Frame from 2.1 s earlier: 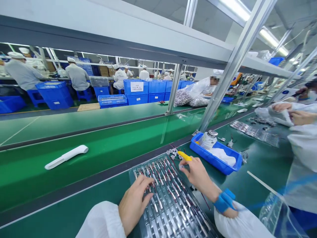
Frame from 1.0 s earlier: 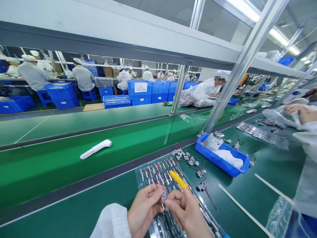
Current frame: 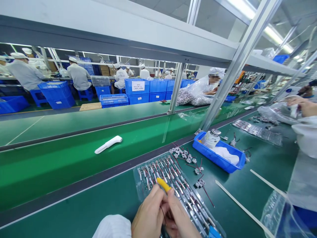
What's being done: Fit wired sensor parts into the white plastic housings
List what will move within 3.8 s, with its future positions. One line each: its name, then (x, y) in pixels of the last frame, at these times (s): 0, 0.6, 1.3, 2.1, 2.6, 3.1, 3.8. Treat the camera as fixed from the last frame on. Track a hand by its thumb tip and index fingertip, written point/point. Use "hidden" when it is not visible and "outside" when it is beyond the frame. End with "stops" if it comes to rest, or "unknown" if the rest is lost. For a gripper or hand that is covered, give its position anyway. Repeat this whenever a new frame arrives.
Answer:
white plastic housing: (108, 144) (108, 144) (108, 144) (108, 144) (144, 133) (146, 136) outside
small grey wired sensor: (163, 206) (151, 193) (166, 202) (200, 185) (260, 164) hidden hidden
left hand: (168, 197)/(167, 208) (157, 184)/(155, 186) (165, 193)/(169, 195) (159, 161)/(160, 153) (138, 140)/(137, 139) (137, 143)/(138, 145) outside
right hand: (167, 189)/(164, 209) (166, 201)/(171, 215) (167, 195)/(166, 210) (203, 180)/(201, 182) (256, 157)/(258, 159) (260, 148)/(256, 146) (74, 228)/(68, 219)

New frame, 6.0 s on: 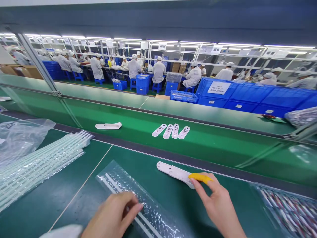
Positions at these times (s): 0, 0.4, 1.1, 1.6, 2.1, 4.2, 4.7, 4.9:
white plastic housing: (176, 173) (177, 179) (166, 200) (166, 201) (169, 159) (214, 158) stops
white plastic housing: (108, 126) (108, 126) (108, 126) (108, 126) (108, 126) (108, 126) (108, 126) (189, 144)
clear plastic sheet with white strips: (136, 204) (136, 204) (136, 204) (136, 204) (136, 204) (124, 192) (131, 175) (131, 175)
right hand: (191, 177)/(188, 180) (200, 185)/(197, 186) (186, 198)/(187, 211) (193, 192)/(190, 193) (182, 164)/(178, 156) (151, 196)/(146, 201) (198, 196)/(197, 204) (225, 210)/(224, 217)

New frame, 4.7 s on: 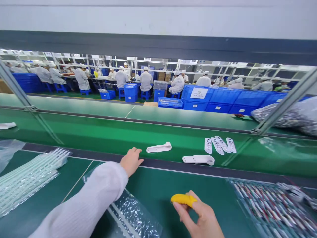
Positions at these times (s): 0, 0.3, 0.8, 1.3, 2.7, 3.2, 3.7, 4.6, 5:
white plastic housing: (159, 148) (165, 149) (177, 231) outside outside (224, 233) outside stops
left hand: (141, 158)/(142, 153) (163, 151)/(161, 151) (166, 232)/(169, 218) outside/(171, 233) unknown
right hand: (175, 201)/(175, 210) (200, 210)/(199, 218) (208, 236)/outside outside outside/(202, 228) outside outside outside outside

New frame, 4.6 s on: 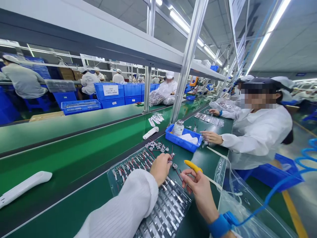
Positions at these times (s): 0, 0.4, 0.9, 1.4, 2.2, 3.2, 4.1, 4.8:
small grey wired sensor: (175, 167) (160, 177) (165, 187) (163, 194) (157, 192) hidden hidden hidden
small grey wired sensor: hidden hidden hidden (174, 166) (174, 166) (174, 166) (165, 168) (167, 179)
left hand: (173, 164)/(172, 161) (155, 179)/(162, 173) (156, 189)/(169, 188) (162, 187)/(168, 188) (160, 184)/(161, 186) (169, 172)/(171, 167) (167, 166)/(168, 167) (168, 175)/(168, 175)
right hand: (180, 172)/(184, 171) (162, 181)/(166, 182) (165, 191)/(166, 189) (158, 201)/(158, 189) (160, 196)/(162, 198) (180, 178)/(179, 175) (173, 174)/(178, 177) (162, 183)/(164, 179)

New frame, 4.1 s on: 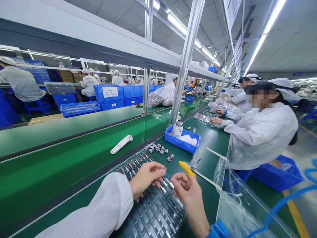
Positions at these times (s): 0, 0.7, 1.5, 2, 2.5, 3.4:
small grey wired sensor: (164, 171) (166, 182) (157, 182) (139, 181) (142, 187) (149, 197)
left hand: (166, 168)/(167, 169) (167, 178)/(167, 178) (160, 183)/(156, 183) (144, 178)/(140, 177) (145, 184)/(144, 182) (153, 197)/(152, 196)
right hand: (172, 176)/(177, 180) (161, 186)/(164, 181) (158, 195)/(159, 180) (162, 193)/(161, 193) (159, 183)/(161, 187) (148, 193)/(146, 199)

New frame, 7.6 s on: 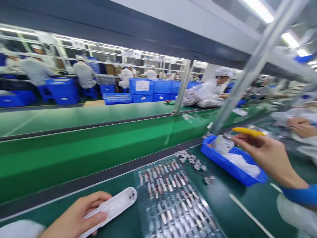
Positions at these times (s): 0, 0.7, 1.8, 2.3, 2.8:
white plastic housing: (110, 210) (27, 236) outside stops
left hand: (108, 217)/(110, 213) outside outside unknown
right hand: (229, 141)/(230, 135) (61, 228)/(59, 215) outside outside outside

